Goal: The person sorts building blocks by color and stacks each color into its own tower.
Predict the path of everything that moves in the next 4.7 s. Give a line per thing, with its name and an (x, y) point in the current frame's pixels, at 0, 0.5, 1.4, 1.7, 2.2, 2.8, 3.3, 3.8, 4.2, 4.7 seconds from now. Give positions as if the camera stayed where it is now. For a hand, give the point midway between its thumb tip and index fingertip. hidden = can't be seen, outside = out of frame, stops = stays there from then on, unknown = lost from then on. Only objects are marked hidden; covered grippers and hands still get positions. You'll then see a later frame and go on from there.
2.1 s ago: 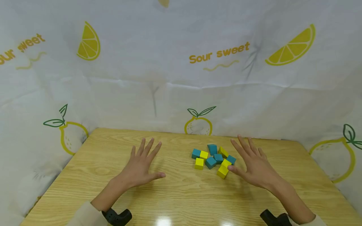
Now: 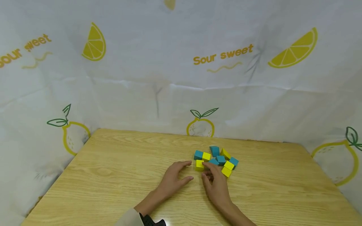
yellow cube block: (199, 165) (196, 166) (188, 166) (184, 166) (175, 166) stops
left hand: (197, 170) (197, 167) (191, 166) (186, 167) (178, 167) stops
right hand: (207, 170) (204, 168) (195, 167) (191, 166) (182, 166) (181, 167) (183, 165) (194, 167) (215, 171) (238, 172)

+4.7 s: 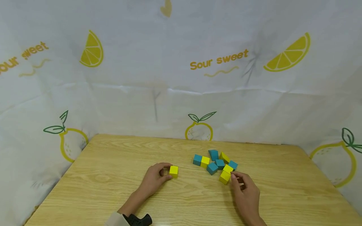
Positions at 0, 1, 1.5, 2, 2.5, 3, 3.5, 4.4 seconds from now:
yellow cube block: (225, 178) (222, 178) (220, 179) (216, 180) (210, 178) (200, 174) (193, 171) (186, 171)
right hand: (237, 175) (228, 179) (226, 180) (222, 182) (215, 180) (205, 176) (198, 173) (190, 173)

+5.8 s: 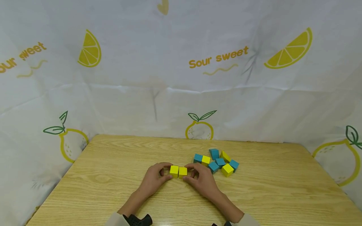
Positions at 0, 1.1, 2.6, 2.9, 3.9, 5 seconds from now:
right hand: (188, 173) (187, 174) (187, 173) (187, 173) (230, 170) (233, 172)

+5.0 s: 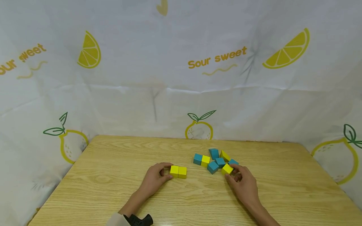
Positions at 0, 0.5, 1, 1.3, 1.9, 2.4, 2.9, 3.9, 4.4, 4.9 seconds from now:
yellow cube block: (227, 169) (226, 171) (224, 168) (216, 168) (197, 167) (187, 166) (179, 164) (175, 166) stops
right hand: (232, 171) (233, 173) (230, 169) (221, 169) (202, 169) (192, 167) (184, 166) (180, 167) stops

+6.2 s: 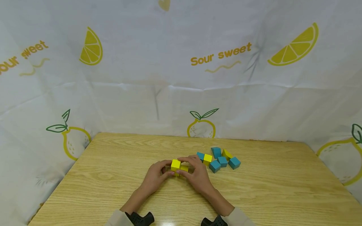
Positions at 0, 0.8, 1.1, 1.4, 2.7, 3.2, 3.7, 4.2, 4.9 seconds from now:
right hand: (181, 166) (184, 164) (188, 161) (197, 162) (235, 165) (239, 165) (239, 163) (239, 163) (220, 163)

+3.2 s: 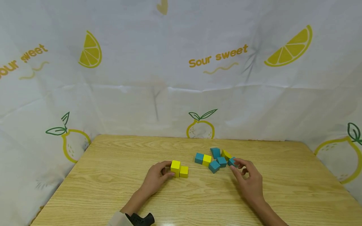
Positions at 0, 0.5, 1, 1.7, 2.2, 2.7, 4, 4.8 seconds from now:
yellow cube block: (207, 160) (207, 160) (207, 160) (207, 160) (207, 160) (207, 160) (203, 158) (198, 160)
right hand: (238, 165) (238, 163) (238, 163) (219, 163) (213, 159) (212, 160) (209, 159) (203, 161)

